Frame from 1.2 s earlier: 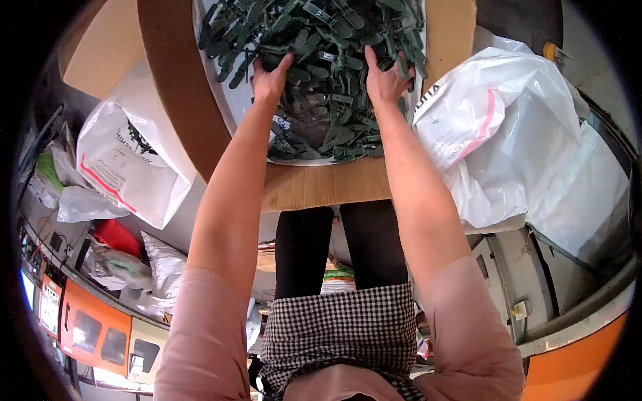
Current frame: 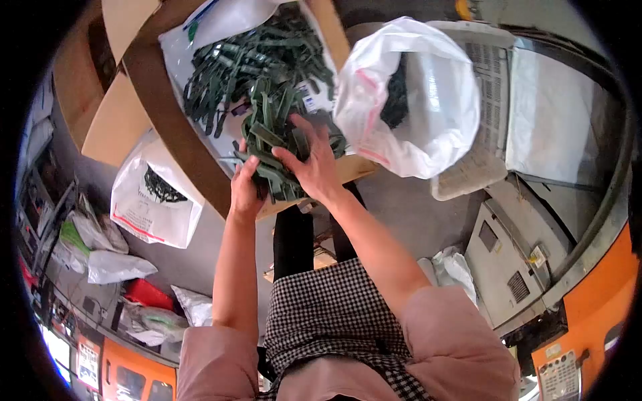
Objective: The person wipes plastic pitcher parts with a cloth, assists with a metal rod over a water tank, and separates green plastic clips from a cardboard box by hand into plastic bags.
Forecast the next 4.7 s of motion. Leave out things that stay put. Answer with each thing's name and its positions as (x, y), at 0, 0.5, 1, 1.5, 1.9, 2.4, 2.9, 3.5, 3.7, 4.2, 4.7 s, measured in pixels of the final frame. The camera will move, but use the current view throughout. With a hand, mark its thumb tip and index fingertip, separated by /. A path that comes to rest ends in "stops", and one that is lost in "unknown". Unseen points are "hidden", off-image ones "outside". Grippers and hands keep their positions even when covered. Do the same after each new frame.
bunch of green plastic clips: (275, 140) (415, 97) hidden hidden hidden hidden hidden hidden hidden hidden hidden
bunch of green plastic clips: hidden (313, 151) (284, 153) (293, 145) (297, 148) (281, 152) (387, 149) hidden hidden hidden hidden
pile of green plastic clips: (246, 62) (246, 62) (246, 62) (246, 62) (246, 62) (246, 62) (246, 62) (246, 62) (254, 70) (276, 124) (251, 118)
left hand: (255, 156)/(255, 136) (428, 97)/(404, 83) (248, 156)/(241, 164) (279, 142)/(253, 153) (295, 132)/(290, 143) (275, 132)/(282, 136) (381, 131)/(374, 119) (292, 90)/(272, 85) (223, 61)/(193, 63) (253, 154)/(241, 139) (203, 121)/(186, 115)
right hand: (274, 153)/(298, 116) (429, 101)/(436, 94) (314, 128)/(325, 114) (315, 124)/(335, 112) (306, 127)/(321, 126) (284, 133)/(293, 125) (389, 129)/(392, 112) (393, 97)/(399, 85) (297, 64)/(302, 49) (292, 135)/(288, 104) (281, 85)/(285, 70)

